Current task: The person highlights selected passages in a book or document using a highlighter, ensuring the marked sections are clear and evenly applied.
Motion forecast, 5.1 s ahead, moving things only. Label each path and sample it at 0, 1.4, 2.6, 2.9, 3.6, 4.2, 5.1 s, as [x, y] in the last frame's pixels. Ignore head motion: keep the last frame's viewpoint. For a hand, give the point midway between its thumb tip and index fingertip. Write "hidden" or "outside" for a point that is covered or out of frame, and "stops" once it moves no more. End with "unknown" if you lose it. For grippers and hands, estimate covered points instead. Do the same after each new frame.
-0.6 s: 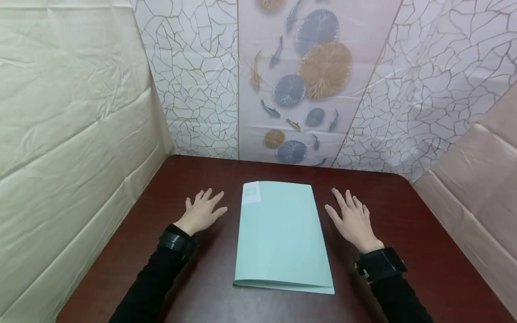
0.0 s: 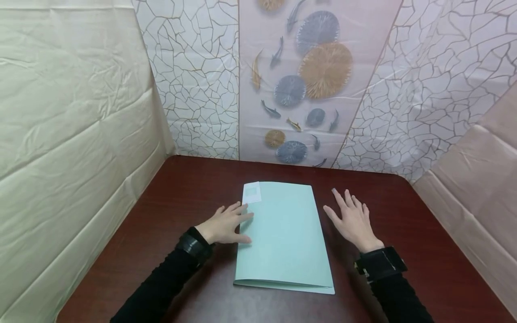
mint green folder with documents: [282, 235] [282, 235] [281, 222] [282, 222] [283, 217] [284, 212] [278, 211]
left hand: [258, 226] [281, 259] [276, 248] [278, 248] [276, 240] [270, 231] [256, 218]
right hand: [334, 198] [330, 201] [329, 200] [330, 199] [331, 198] [332, 205] [322, 208]

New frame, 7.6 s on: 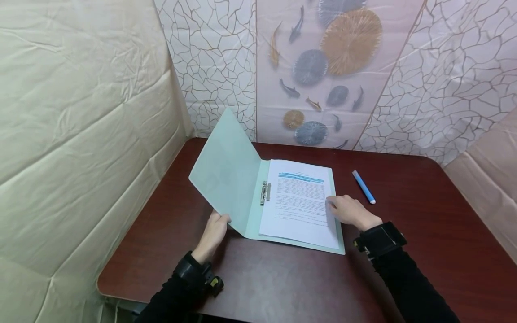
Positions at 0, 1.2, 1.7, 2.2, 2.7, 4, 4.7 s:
blue highlighter: [364, 188] [364, 188] [364, 188] [364, 188] [364, 188] [361, 185] [357, 173]
clear highlighter cap: [355, 174] [355, 174] [355, 174] [355, 174] [355, 174] [353, 174] [344, 172]
left hand: [236, 219] [229, 219] [228, 219] [228, 219] [235, 223] [256, 230] [263, 216]
right hand: [331, 203] [330, 203] [330, 203] [331, 203] [335, 198] [374, 191] [370, 173]

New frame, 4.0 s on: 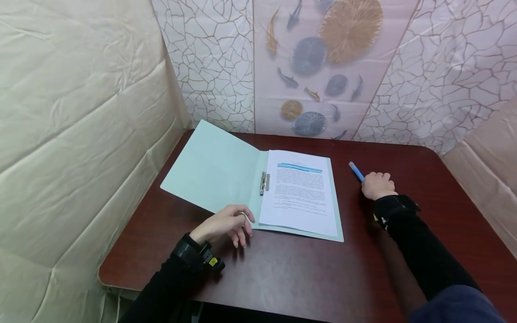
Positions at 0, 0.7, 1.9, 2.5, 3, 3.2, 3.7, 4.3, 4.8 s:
blue highlighter: [359, 176] [357, 164] [347, 159] [337, 159] [330, 160] [328, 160] [322, 162] [312, 165] [303, 169]
clear highlighter cap: [351, 165] [342, 163] [329, 166] [318, 164] [310, 167] [308, 168] [302, 171] [293, 175] [289, 177]
left hand: [254, 221] [262, 207] [275, 196] [280, 190] [281, 188] [282, 187] [284, 187] [289, 183] [295, 177]
right hand: [372, 182] [368, 164] [358, 154] [346, 154] [340, 155] [337, 155] [330, 156] [320, 159] [309, 164]

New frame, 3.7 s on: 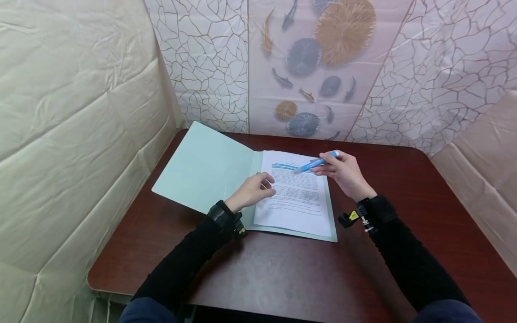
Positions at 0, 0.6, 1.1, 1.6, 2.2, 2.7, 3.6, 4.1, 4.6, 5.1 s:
blue highlighter: [317, 162] [307, 166] [298, 170] [295, 173] [296, 174] [296, 174] [314, 161] [319, 160] stops
clear highlighter cap: [297, 171] [288, 176] [284, 178] [282, 180] [283, 181] hidden hidden [271, 214] [270, 227] [269, 230]
left hand: [279, 187] [283, 184] [290, 178] [289, 183] [289, 185] [291, 184] [277, 205] [276, 219] [277, 231] [275, 235]
right hand: [325, 157] [315, 159] [304, 165] [300, 171] [300, 173] [301, 174] [325, 158] [328, 157] stops

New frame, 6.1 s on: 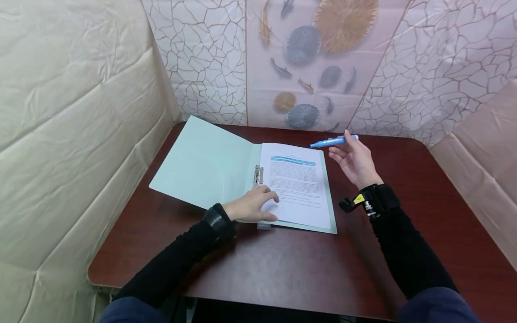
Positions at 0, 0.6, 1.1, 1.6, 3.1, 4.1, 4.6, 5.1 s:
blue highlighter: [334, 141] [345, 136] [342, 132] [341, 128] [300, 145] [292, 153] [291, 155] [290, 156]
right hand: [347, 137] [351, 130] [350, 129] [347, 125] [299, 142] [292, 151] [290, 154] [289, 155]

